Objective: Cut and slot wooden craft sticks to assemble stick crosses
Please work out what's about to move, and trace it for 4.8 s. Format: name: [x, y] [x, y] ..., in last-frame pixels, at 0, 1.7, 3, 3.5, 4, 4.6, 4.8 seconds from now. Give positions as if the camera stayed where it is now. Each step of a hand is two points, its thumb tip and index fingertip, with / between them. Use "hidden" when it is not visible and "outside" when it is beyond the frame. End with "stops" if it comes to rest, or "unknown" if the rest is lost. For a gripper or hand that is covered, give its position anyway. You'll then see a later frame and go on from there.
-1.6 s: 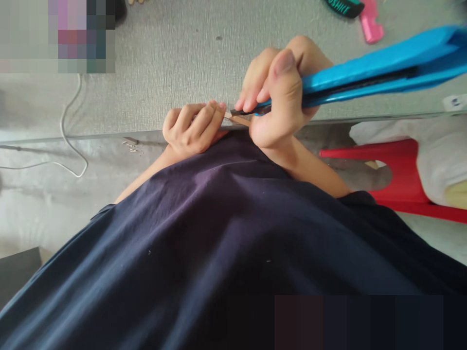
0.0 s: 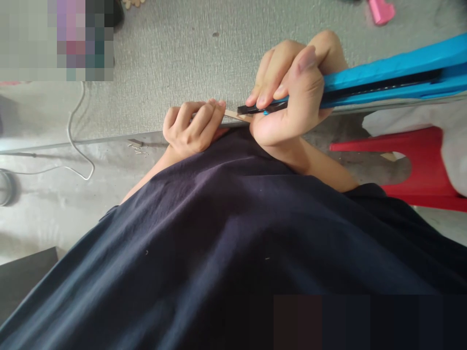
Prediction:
blue utility knife: [354, 86] [357, 64] [347, 100] [348, 104] [348, 109] [355, 109] [356, 112]
right hand: [326, 26]/[283, 99] [329, 59]/[258, 99] [313, 73]/[257, 114] unknown

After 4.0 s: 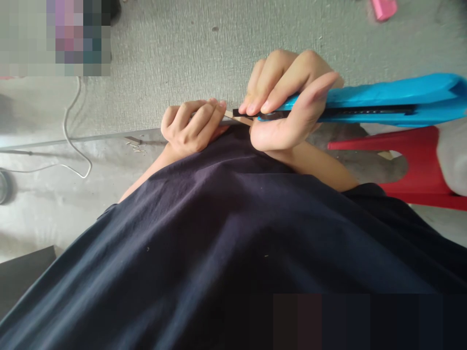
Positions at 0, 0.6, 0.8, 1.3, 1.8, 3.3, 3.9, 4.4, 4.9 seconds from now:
blue utility knife: [350, 105] [357, 106] [357, 108] [360, 108] [366, 88] [396, 52] [402, 64] [382, 74] [362, 75]
wooden craft stick: [230, 114] [231, 114] [231, 114] [231, 114] [230, 115] [224, 88] [233, 108] [234, 112] [235, 113]
left hand: [225, 127]/[221, 105] [225, 128]/[221, 105] [225, 129]/[222, 105] [226, 128]/[219, 106] [224, 130]/[216, 105] [221, 120]/[237, 100] [233, 117]/[229, 97] [233, 126]/[224, 107] [238, 131]/[225, 106]
right hand: [360, 45]/[269, 115] [362, 94]/[262, 110] [370, 102]/[266, 109] [385, 127]/[269, 107] outside/[278, 100] [414, 24]/[281, 68] [419, 47]/[283, 75] [379, 56]/[264, 84] [361, 68]/[260, 81]

